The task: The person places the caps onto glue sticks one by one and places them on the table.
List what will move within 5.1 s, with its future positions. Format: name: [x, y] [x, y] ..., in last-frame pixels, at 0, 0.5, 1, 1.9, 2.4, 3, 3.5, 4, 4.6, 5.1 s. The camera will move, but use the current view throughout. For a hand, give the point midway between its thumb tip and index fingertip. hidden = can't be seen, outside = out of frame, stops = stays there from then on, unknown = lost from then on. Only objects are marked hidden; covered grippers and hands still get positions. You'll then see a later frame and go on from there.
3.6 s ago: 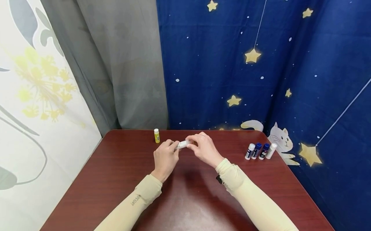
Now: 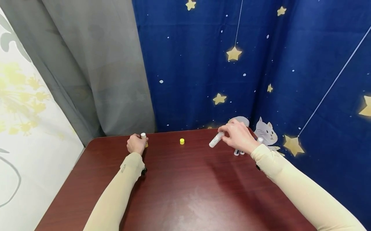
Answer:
white glue stick: [217, 139] [222, 140] [227, 141] [232, 147] stops
yellow glue stick: [144, 139] [144, 138] [144, 137] [135, 135] [134, 133] [138, 132] [141, 132] [141, 131] [142, 129] [145, 130]
left hand: [140, 138] [141, 140] [142, 139] [131, 136] [131, 134] [135, 134] [137, 133] [138, 131] [140, 129] [144, 130]
right hand: [217, 135] [221, 137] [226, 138] [230, 143] [230, 143] [230, 145] [227, 144] [221, 139] [205, 134] [197, 134]

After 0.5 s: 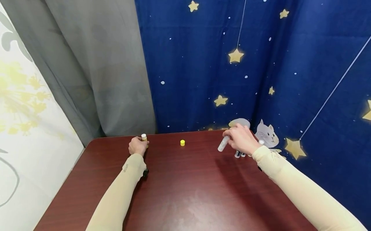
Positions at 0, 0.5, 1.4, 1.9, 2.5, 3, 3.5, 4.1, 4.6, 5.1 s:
white glue stick: [224, 143] [229, 144] [234, 150] stops
yellow glue stick: [144, 139] [144, 139] [135, 136] [135, 134] [138, 134] [142, 133] [142, 132] [143, 131] [146, 132] [150, 137]
left hand: [141, 141] [143, 140] [132, 137] [132, 135] [135, 135] [138, 134] [139, 132] [140, 130] [145, 132] [149, 136]
right hand: [223, 139] [227, 140] [231, 145] [231, 146] [231, 147] [229, 147] [222, 142] [206, 136] [198, 136] [189, 137]

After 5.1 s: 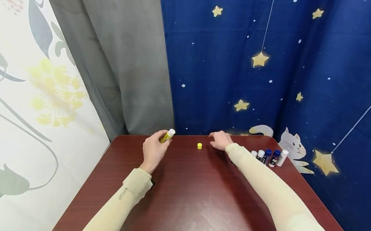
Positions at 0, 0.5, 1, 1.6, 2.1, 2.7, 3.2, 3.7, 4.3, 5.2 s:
yellow glue stick: [168, 136] [168, 140] [167, 142] [167, 143] [170, 143] [173, 142] [175, 143] [179, 144] [181, 146] [179, 148]
yellow glue stick cap: [199, 146] [199, 146] [199, 145] [199, 144] [199, 140] [200, 139] [201, 137] [198, 140] [193, 143] [187, 146]
left hand: [167, 136] [168, 140] [166, 142] [166, 143] [169, 143] [171, 143] [173, 144] [177, 145] [177, 147] [176, 150]
right hand: [207, 140] [200, 143] [196, 145] [195, 145] [196, 141] [197, 140] [198, 138] [194, 141] [190, 144] [183, 147]

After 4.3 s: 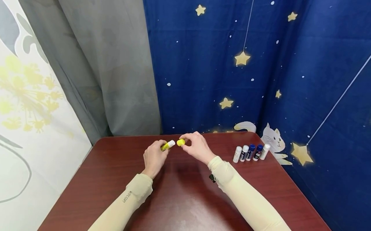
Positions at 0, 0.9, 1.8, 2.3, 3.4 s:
yellow glue stick cap: [181, 142] [175, 146] [174, 148] [173, 149] [176, 147]
left hand: [164, 147] [163, 150] [164, 151] [164, 151] [169, 153]
right hand: [177, 144] [171, 146] [171, 149] [170, 150] [172, 148]

